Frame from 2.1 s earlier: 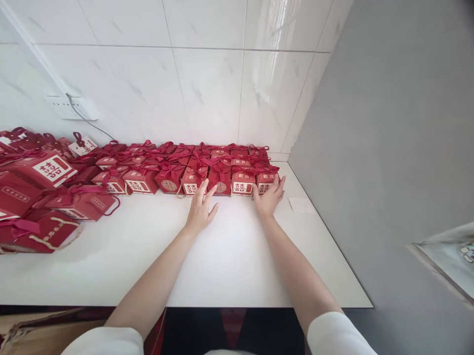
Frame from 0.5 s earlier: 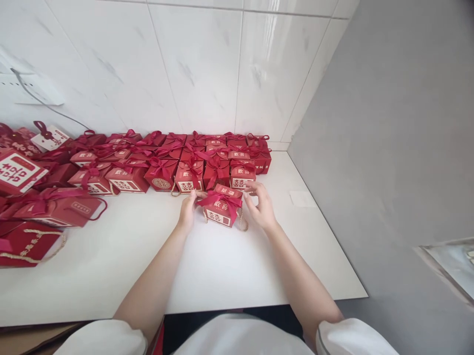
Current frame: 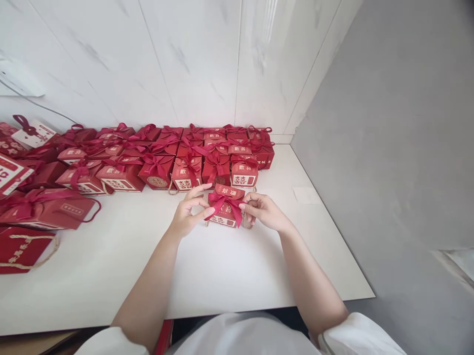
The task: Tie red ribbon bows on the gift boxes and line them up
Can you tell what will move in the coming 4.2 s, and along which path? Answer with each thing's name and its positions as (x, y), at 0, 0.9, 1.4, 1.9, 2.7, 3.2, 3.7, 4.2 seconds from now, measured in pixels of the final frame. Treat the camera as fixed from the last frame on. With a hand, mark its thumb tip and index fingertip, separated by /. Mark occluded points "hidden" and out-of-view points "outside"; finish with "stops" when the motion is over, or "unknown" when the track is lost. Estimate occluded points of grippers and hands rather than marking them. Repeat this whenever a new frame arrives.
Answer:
red gift box with ribbon bow and rope handles: (226, 207) (224, 209) (229, 210) (227, 212) (213, 217) (215, 220) stops
left hand: (214, 210)/(210, 214) (213, 207)/(217, 195) (216, 206)/(214, 210) (211, 202)/(209, 210) (215, 212)/(213, 202) (219, 217)/(214, 213) (220, 217)/(216, 218) (208, 209)/(211, 205)
right hand: (240, 206)/(244, 209) (225, 223)/(217, 217) (242, 203)/(240, 202) (244, 201)/(243, 202) (215, 248)/(211, 246) (230, 213)/(238, 224) (231, 206)/(236, 214) (235, 200)/(237, 194)

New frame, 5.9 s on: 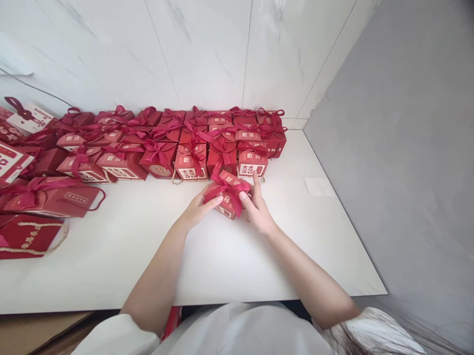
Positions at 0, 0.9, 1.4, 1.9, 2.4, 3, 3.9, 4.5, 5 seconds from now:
left hand: (223, 196)/(225, 183) (216, 203)/(223, 181) (217, 187)/(219, 176) (214, 187)/(218, 175) (213, 187)/(219, 176) (207, 185)/(210, 178) (217, 192)/(220, 176) stops
right hand: (241, 193)/(249, 171) (252, 182)/(234, 184) (246, 182)/(233, 182) (247, 181)/(233, 183) (247, 181)/(233, 183) (249, 185)/(240, 175) (242, 199)/(241, 171) stops

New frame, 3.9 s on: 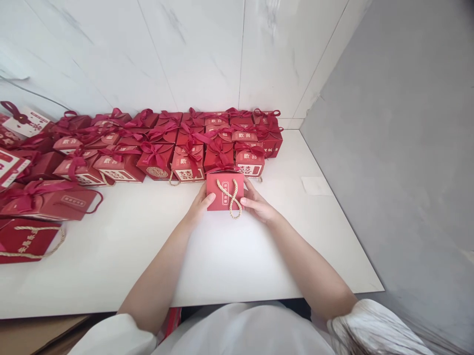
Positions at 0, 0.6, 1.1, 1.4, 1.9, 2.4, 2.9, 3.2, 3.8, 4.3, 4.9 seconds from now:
left hand: (214, 193)/(217, 177) (217, 193)/(217, 176) (217, 193)/(218, 176) (216, 192)/(219, 177) (208, 188)/(217, 179) (216, 205)/(220, 181) (196, 187)/(217, 182) (195, 187)/(223, 185) (198, 183)/(230, 192) (200, 185)/(230, 192) (204, 183)/(233, 192)
right hand: (239, 199)/(238, 172) (238, 200)/(238, 172) (238, 200)/(238, 172) (240, 198)/(238, 172) (246, 193)/(231, 181) (244, 195)/(232, 180) (246, 185)/(232, 184) (244, 188)/(231, 183) (241, 189)/(228, 188) (241, 189)/(231, 194) (241, 189)/(231, 189)

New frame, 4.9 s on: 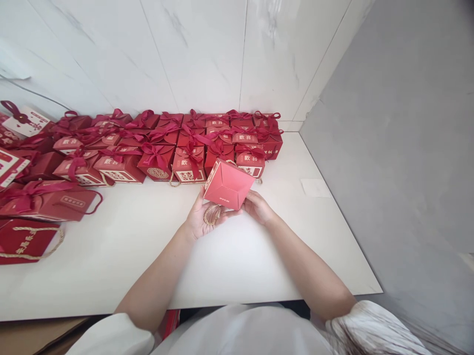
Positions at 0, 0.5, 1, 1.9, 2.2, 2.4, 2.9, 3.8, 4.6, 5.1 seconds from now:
left hand: (205, 184)/(233, 193) (222, 202)/(224, 185) (228, 207)/(212, 176) stops
right hand: (242, 190)/(232, 190) (245, 185)/(234, 182) (241, 187)/(232, 189) (295, 172)/(303, 171) (294, 173)/(295, 170) (312, 170)/(306, 168) (290, 161)/(290, 159) (316, 215)/(322, 201) (298, 193)/(307, 182) (277, 189)/(274, 179)

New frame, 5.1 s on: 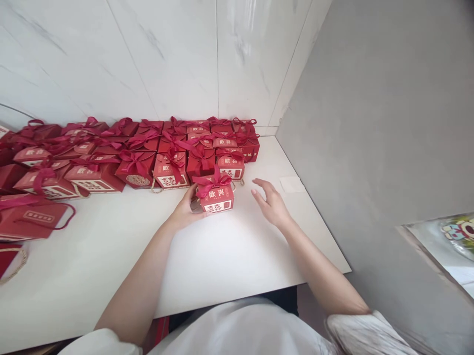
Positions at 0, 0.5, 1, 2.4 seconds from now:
red gift box with ribbon bow and rope handles: (216, 194) (213, 197) (211, 198) (203, 217)
left hand: (211, 213)/(201, 182) (197, 203)/(194, 210) (169, 185)/(167, 195) (189, 205)/(183, 192)
right hand: (255, 189)/(253, 180) (232, 194)/(231, 194) (233, 202)/(237, 204) (228, 227)/(230, 238)

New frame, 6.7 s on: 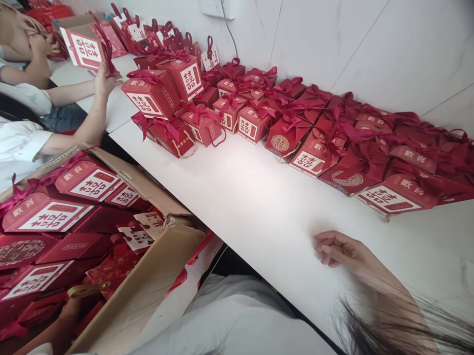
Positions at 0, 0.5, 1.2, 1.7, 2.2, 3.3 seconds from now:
red gift box with ribbon bow and rope handles: (396, 193) (396, 193) (396, 193) (404, 198) (375, 209) (370, 222)
right hand: (323, 246)/(314, 239) (323, 243)/(315, 237) (380, 212)/(379, 206) outside/(450, 226) outside/(416, 214) (423, 226)/(404, 236)

